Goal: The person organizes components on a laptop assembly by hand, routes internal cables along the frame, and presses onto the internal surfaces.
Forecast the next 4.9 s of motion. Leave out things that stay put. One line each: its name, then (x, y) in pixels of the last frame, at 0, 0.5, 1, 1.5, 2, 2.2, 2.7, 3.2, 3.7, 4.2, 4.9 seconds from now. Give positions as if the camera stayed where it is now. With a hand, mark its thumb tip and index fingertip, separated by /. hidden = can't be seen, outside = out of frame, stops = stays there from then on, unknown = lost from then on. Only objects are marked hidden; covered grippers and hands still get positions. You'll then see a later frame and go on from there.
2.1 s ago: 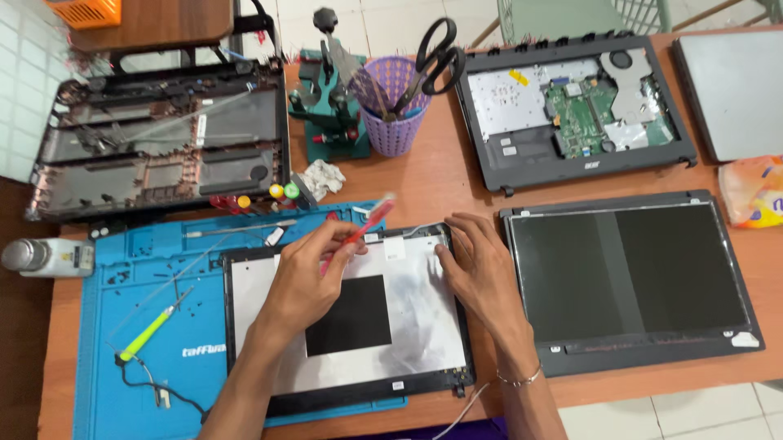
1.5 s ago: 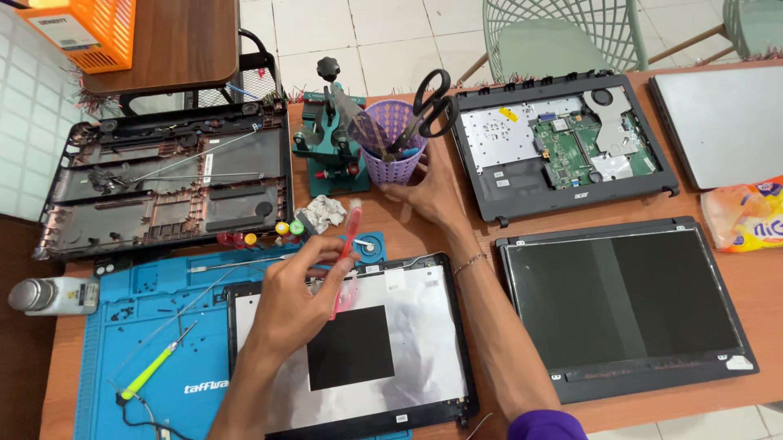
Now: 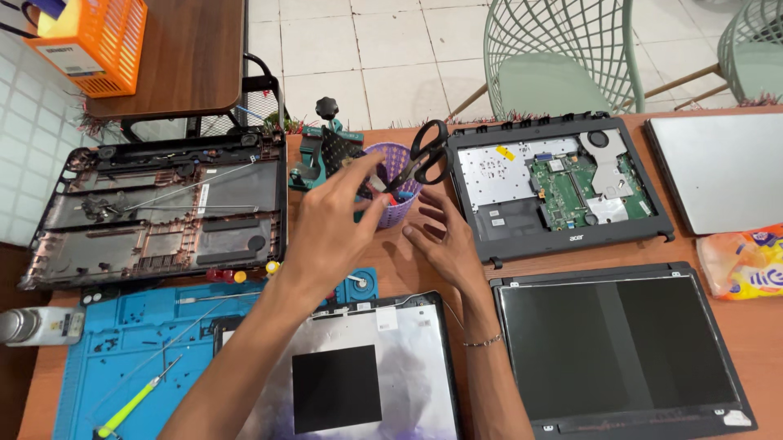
thin white antenna wire: (458, 320) (396, 292) (406, 286) (408, 282) (471, 362) (471, 366) (467, 366) (464, 367) (461, 366) stops
left hand: (386, 196)/(383, 151) (347, 295)/(345, 289) (312, 317)/(314, 297) (315, 314)/(318, 297) (309, 310)/(313, 296) (286, 312)/(299, 294) (285, 337)/(288, 315) (302, 358)/(298, 325) (306, 355)/(299, 321) (328, 337)/(322, 300) (303, 337)/(291, 302)
right hand: (405, 230)/(421, 193) (403, 285)/(398, 274) (420, 286)/(418, 278) (420, 281)/(422, 273) (427, 287)/(424, 264) (427, 283)/(425, 263) (410, 284)/(417, 285) (410, 280)/(417, 283) (411, 292)/(422, 291) (412, 287)/(423, 286) (404, 292)/(412, 285)

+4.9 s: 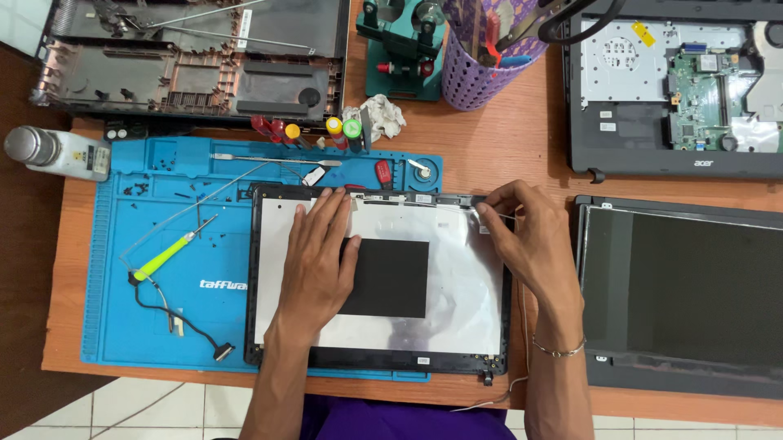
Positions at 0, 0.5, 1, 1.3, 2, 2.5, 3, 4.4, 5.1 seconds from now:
thin white antenna wire: (522, 297) (424, 203) (505, 229) (507, 235) (506, 235) (503, 235) (500, 231) stops
left hand: (356, 238)/(346, 197) (350, 240)/(356, 203) (351, 237)/(352, 201) (352, 237)/(353, 201) (352, 238)/(351, 201) (325, 228)/(325, 205) (340, 235)/(345, 202) (345, 238)/(370, 198) (349, 237)/(373, 200)
right hand: (481, 210)/(491, 202) (423, 220)/(429, 200) (420, 209)/(424, 201) (417, 212)/(418, 199) (410, 220)/(402, 205) (407, 214)/(403, 206) (411, 203)/(405, 191) (414, 218)/(409, 206) (414, 220)/(400, 207)

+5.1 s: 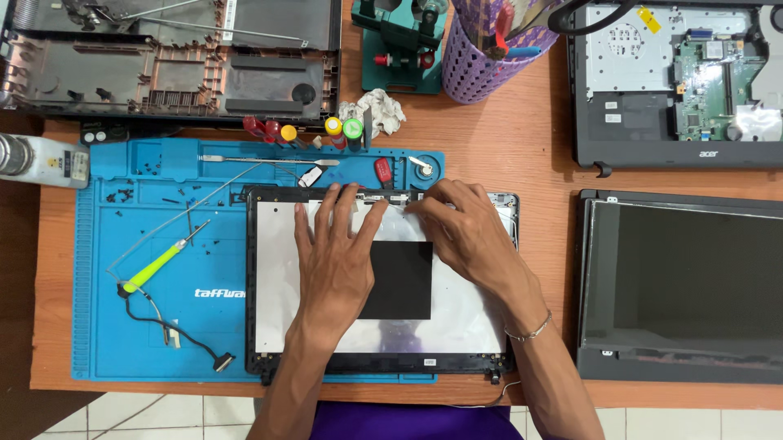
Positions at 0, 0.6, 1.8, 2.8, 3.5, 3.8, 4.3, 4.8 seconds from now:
thin white antenna wire: (516, 232) (517, 234) (516, 230) (518, 340) (523, 348) (524, 342) (523, 344) (514, 322)
left hand: (357, 240)/(382, 201) (359, 243)/(388, 204) (341, 243)/(368, 203) (369, 242)/(401, 208) (381, 240)/(412, 209) (383, 239)/(416, 208) stops
right hand: (426, 222)/(412, 209) (428, 221)/(409, 199) (430, 218)/(421, 202) (454, 222)/(445, 202) (457, 237)/(443, 215) (454, 221)/(445, 208) (455, 208)/(447, 198) (464, 209)/(460, 199)

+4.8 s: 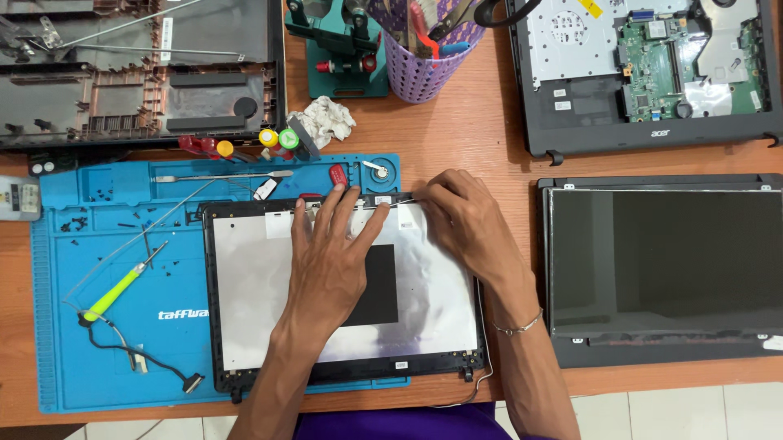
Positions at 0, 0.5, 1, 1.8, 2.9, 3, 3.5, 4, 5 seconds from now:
thin white antenna wire: (482, 312) (476, 302) (471, 297) (481, 302) (471, 302) (471, 302) (476, 300) stops
left hand: (353, 238)/(385, 205) (353, 243)/(382, 205) (358, 242)/(386, 206) (360, 244)/(384, 206) (363, 247)/(387, 205) (364, 246)/(387, 204) (372, 248)/(386, 202) (377, 242)/(397, 195) (365, 245)/(383, 204)
right hand: (426, 203)/(421, 194) (438, 196)/(435, 184) (439, 189)/(436, 179) (437, 205)/(440, 198) (413, 189)/(419, 185) (414, 187)/(419, 183) (435, 203)/(430, 192) (438, 214)/(429, 199) (437, 204)/(437, 194)

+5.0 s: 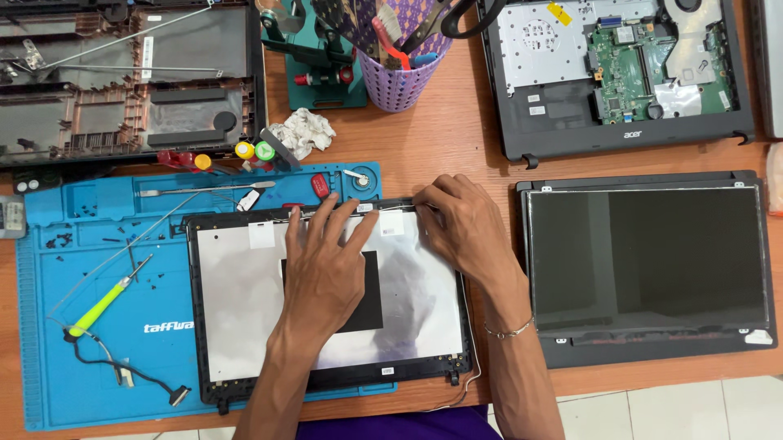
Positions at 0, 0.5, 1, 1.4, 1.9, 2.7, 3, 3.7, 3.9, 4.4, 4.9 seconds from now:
left hand: (354, 253)/(370, 213) (374, 250)/(393, 208) (378, 252)/(397, 208) (381, 253)/(398, 208) (380, 252)/(399, 208) (376, 253)/(403, 209) (378, 252)/(403, 209) (382, 251)/(406, 209) (382, 252)/(405, 209) (381, 255)/(409, 211) (387, 254)/(416, 210)
right hand: (422, 210)/(422, 201) (444, 205)/(436, 194) (443, 210)/(444, 203) (443, 210)/(449, 207) (441, 212)/(444, 205) (440, 212)/(445, 205) (433, 212)/(441, 206) (430, 209)/(440, 205) (436, 211)/(442, 205) (441, 220)/(443, 195) (447, 216)/(446, 199)

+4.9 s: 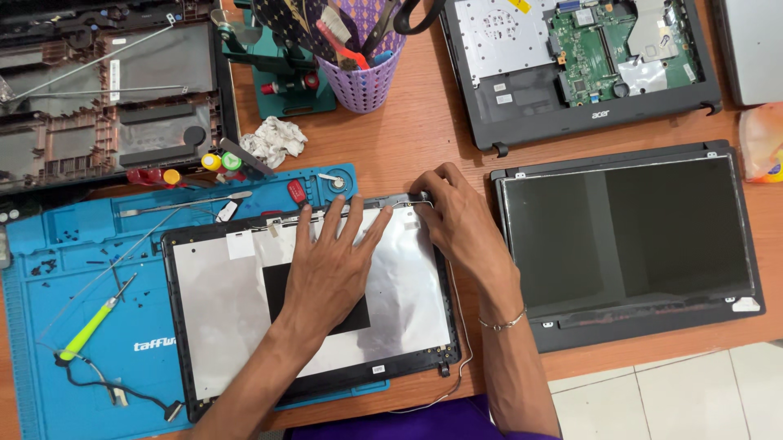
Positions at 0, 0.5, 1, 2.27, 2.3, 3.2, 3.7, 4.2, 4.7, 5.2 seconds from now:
thin white antenna wire: (456, 288) (462, 290) (457, 285) (452, 283) (453, 283) (458, 286) (464, 286) (464, 287) (471, 290) (478, 336)
left hand: (363, 252)/(387, 205) (362, 238)/(384, 205) (378, 241)/(387, 203) (376, 243)/(385, 202) (376, 244)/(386, 202) (351, 243)/(376, 209) (388, 240)/(386, 199) (389, 234)/(399, 200) (401, 234)/(409, 196) (395, 229)/(409, 196)
right hand: (419, 209)/(417, 192) (418, 211)/(418, 206) (416, 199)/(420, 195) (408, 195)/(413, 190) (410, 196)/(414, 191) (419, 204)/(425, 198) (423, 203)/(428, 198) (429, 201)/(432, 196) (432, 196)/(435, 189) (436, 197)/(436, 193)

